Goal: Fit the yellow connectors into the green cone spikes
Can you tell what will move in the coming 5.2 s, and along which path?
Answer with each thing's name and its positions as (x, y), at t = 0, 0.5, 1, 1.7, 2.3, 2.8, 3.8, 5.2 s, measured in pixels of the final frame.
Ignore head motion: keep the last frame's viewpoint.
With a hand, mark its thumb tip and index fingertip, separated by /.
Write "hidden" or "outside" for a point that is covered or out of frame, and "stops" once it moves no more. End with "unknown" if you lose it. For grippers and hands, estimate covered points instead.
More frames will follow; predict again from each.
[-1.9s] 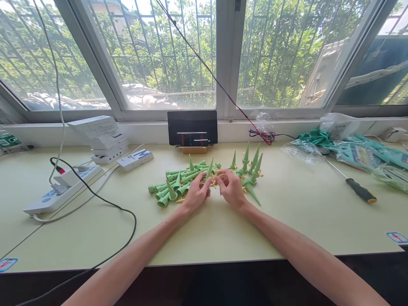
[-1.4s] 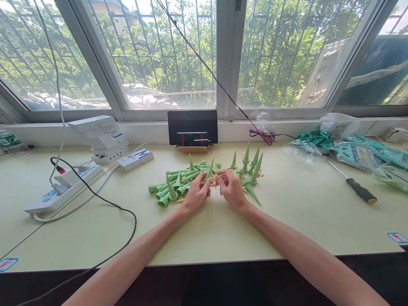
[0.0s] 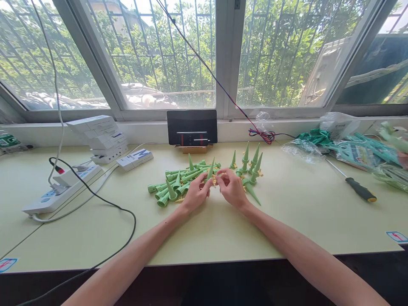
left hand: (215, 179)/(216, 178) (215, 179)/(215, 177) (215, 179)/(216, 177) (216, 183)/(215, 175) (217, 185)/(212, 171) (218, 184)/(213, 172) (217, 186)/(214, 176) (216, 188)/(215, 178)
right hand: (216, 176)/(217, 176) (215, 177)/(217, 175) (214, 178)/(218, 175) (214, 178)/(216, 177) (212, 178)/(215, 180) (212, 179)/(213, 182) (211, 178)/(217, 192) (208, 180)/(211, 192)

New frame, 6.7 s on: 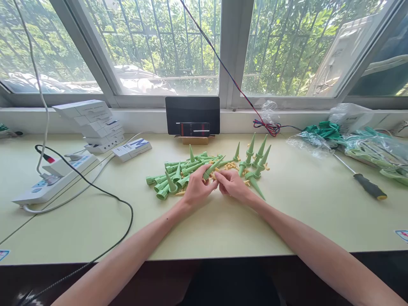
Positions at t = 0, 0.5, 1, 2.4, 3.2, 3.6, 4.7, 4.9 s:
right hand: (214, 174)/(218, 186) (216, 175)/(225, 185) (216, 176)/(224, 185) (224, 169)/(223, 178) (217, 175)/(219, 185) (215, 176)/(215, 184) (218, 168)/(223, 179) (218, 169)/(224, 179)

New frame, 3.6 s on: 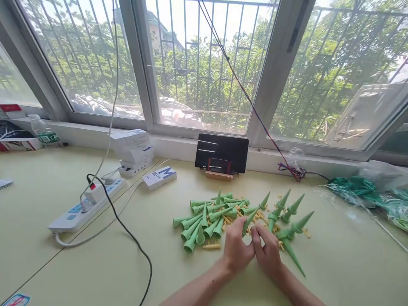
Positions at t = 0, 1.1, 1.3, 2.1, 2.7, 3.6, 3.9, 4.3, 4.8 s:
green cone spike: (250, 219) (251, 215) (251, 214) (252, 215) (253, 215) (257, 214) stops
left hand: (252, 233)/(253, 221) (256, 228)/(255, 217) (256, 228)/(256, 218) (257, 229)/(257, 220) (258, 229)/(258, 221) (260, 228)/(260, 219) stops
right hand: (254, 230)/(254, 241) (259, 222)/(264, 236) (259, 223)/(265, 237) (259, 223)/(262, 238) (260, 223)/(263, 239) (262, 222)/(266, 238) stops

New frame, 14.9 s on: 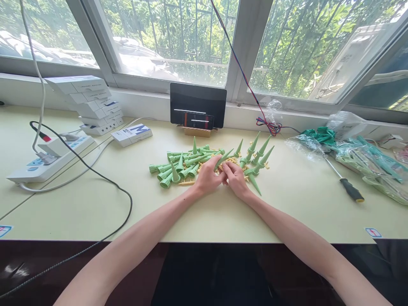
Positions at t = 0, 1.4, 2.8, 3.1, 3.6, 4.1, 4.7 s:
left hand: (224, 170)/(227, 157) (219, 173)/(227, 157) (228, 170)/(230, 156) (229, 169)/(230, 158) (232, 169)/(226, 161) (232, 166)/(225, 160) (222, 171)/(222, 166)
right hand: (222, 164)/(225, 174) (219, 168)/(222, 173) (225, 164)/(225, 169) (223, 165)/(224, 169) (220, 164)/(222, 166) (225, 161)/(225, 163) (232, 159)/(229, 158)

